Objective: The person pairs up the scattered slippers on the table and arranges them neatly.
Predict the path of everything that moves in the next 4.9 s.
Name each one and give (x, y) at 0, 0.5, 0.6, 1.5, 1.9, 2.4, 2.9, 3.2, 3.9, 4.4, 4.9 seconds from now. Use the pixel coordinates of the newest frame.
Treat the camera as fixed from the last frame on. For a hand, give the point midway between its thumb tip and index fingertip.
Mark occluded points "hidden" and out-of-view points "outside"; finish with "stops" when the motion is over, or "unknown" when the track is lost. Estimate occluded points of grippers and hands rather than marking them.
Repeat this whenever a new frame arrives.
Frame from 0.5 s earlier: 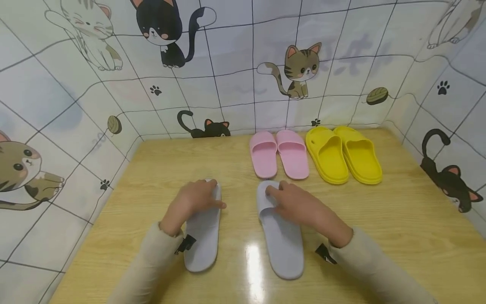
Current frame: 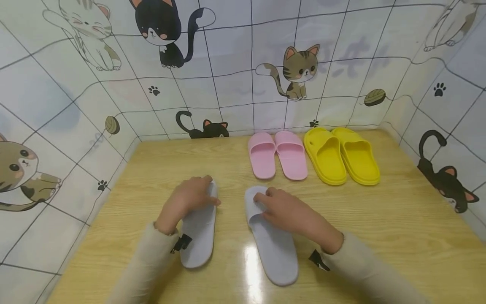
light gray slipper: (199, 224) (195, 218) (196, 216) (199, 205) (199, 204) (198, 197) (198, 192) (198, 189) (198, 187) (199, 186) (200, 178)
light gray slipper: (271, 234) (252, 219) (247, 215) (245, 210) (242, 204) (239, 194) (237, 193) (237, 191) (237, 189) (236, 183) (233, 174)
left hand: (218, 192) (213, 188) (212, 192) (212, 187) (212, 190) (210, 187) (207, 186) (208, 190) (206, 191) (207, 188) (210, 179)
right hand: (263, 210) (241, 197) (238, 193) (230, 209) (229, 200) (226, 191) (230, 199) (230, 195) (230, 196) (228, 188) (226, 177)

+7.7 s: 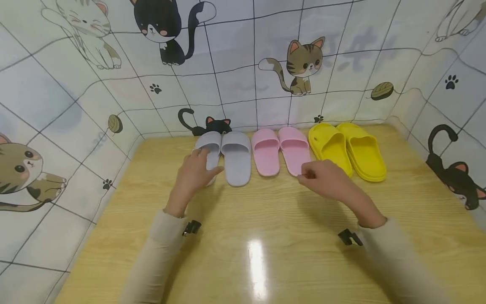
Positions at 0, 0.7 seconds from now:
right hand: (305, 180) (340, 161)

